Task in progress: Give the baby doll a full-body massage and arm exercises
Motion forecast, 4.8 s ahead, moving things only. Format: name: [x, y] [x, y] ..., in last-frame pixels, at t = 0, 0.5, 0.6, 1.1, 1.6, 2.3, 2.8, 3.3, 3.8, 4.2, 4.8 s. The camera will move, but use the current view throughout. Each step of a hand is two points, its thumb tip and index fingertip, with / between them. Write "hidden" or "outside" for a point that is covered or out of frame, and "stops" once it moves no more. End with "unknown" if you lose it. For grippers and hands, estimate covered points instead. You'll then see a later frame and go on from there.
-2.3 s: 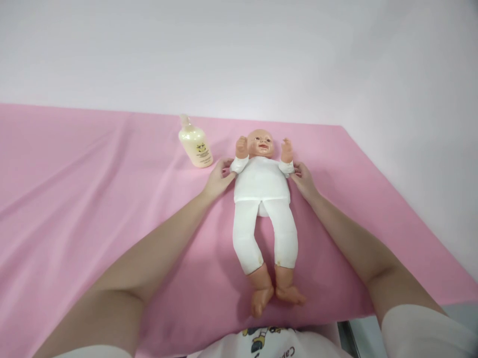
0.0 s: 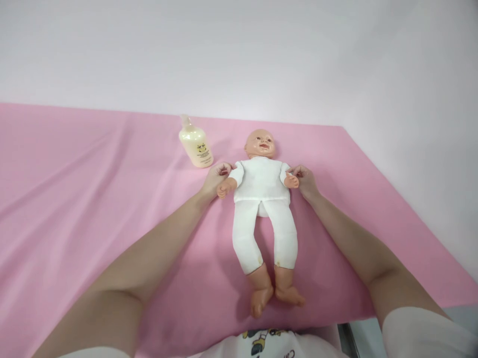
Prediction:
left hand: [234, 174]/[228, 173] [239, 174]/[239, 167] [235, 170]/[235, 166] [232, 167]/[227, 159] [236, 169]/[236, 161] [237, 172]/[233, 159] [237, 175]/[233, 169] [232, 169]/[231, 161] [232, 166]/[232, 168] [232, 166]/[228, 176] [235, 172]/[236, 165]
right hand: [288, 175]/[294, 177] [285, 173]/[288, 169] [285, 171]/[287, 168] [286, 168]/[290, 158] [285, 170]/[288, 158] [286, 172]/[289, 164] [286, 173]/[290, 174] [287, 170]/[285, 166] [286, 168]/[289, 157] stops

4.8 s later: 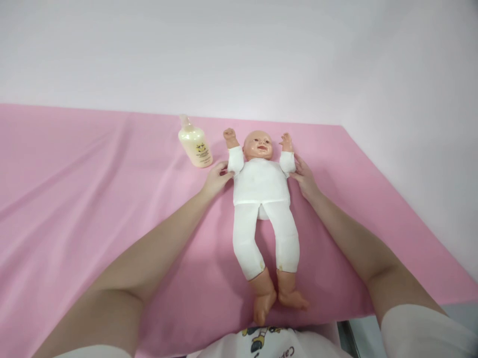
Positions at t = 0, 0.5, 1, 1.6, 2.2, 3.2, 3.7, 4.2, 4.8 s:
left hand: [235, 173]/[236, 166] [237, 178]/[236, 172] [235, 172]/[235, 165] [231, 167]/[236, 165] [238, 171]/[237, 165] [237, 175]/[232, 171] [234, 170]/[229, 157] [233, 169]/[235, 169] [234, 170]/[234, 163]
right hand: [288, 173]/[290, 155] [289, 176]/[287, 172] [288, 168]/[290, 160] [288, 168]/[289, 158] [286, 170]/[289, 158] [289, 174]/[289, 172] [289, 168]/[292, 155] [288, 167]/[288, 158] [287, 171]/[294, 155]

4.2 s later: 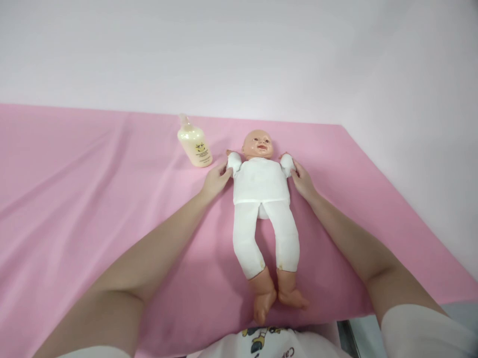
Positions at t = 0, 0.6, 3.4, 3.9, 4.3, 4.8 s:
left hand: [233, 169]/[235, 168] [234, 169]/[234, 163] [228, 164]/[222, 157] [243, 174]/[247, 165] [251, 182]/[261, 176] [226, 162]/[220, 158]
right hand: [288, 167]/[288, 157] [287, 170]/[293, 154] [297, 194]/[308, 178] [295, 271]/[288, 264] unknown

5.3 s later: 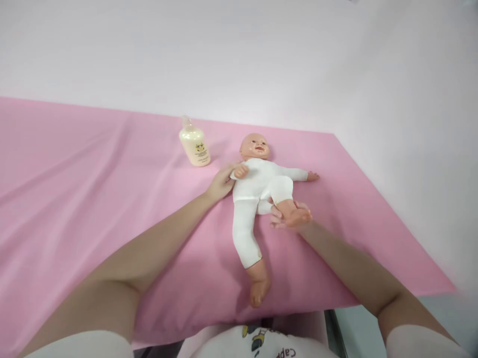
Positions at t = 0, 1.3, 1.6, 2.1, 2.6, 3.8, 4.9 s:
left hand: [239, 175]/[241, 169] [239, 175]/[241, 168] [241, 179]/[248, 172] [226, 163]/[222, 159] [234, 169]/[228, 161] [226, 164]/[228, 159] [233, 170]/[228, 162]
right hand: [291, 199]/[270, 200] [300, 210]/[281, 224] [281, 197]/[269, 205] [295, 233]/[277, 250] [311, 212]/[286, 224] [304, 227]/[273, 232] [291, 244]/[268, 244]

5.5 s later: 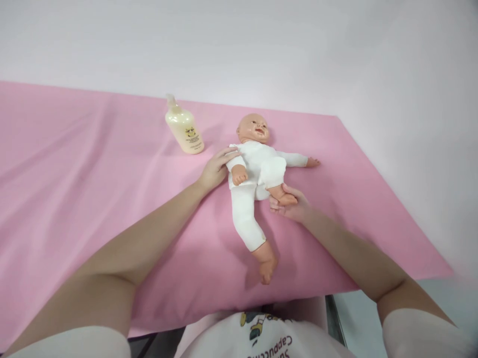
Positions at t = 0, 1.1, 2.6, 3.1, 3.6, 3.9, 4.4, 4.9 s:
right hand: [277, 182]/[269, 192] [284, 201]/[272, 218] [274, 184]/[268, 196] [308, 250]/[284, 261] unknown

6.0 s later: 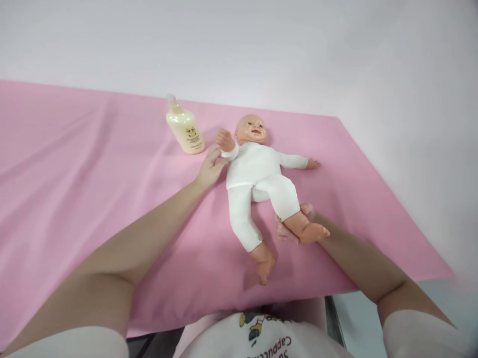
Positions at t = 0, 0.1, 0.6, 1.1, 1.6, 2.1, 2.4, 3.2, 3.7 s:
left hand: [228, 155]/[230, 151] [232, 160]/[236, 153] [234, 162]/[235, 149] [229, 156]/[230, 146] [235, 165]/[237, 153] [232, 158]/[229, 147] [229, 154]/[228, 147] [232, 159]/[231, 150] [227, 157]/[222, 150]
right hand: [306, 211]/[281, 232] [300, 196]/[280, 217] [292, 194]/[271, 206] [294, 219]/[266, 231] [284, 185]/[275, 193] [295, 221]/[266, 229] [296, 230]/[271, 240] [288, 191]/[268, 197] [303, 243]/[271, 248]

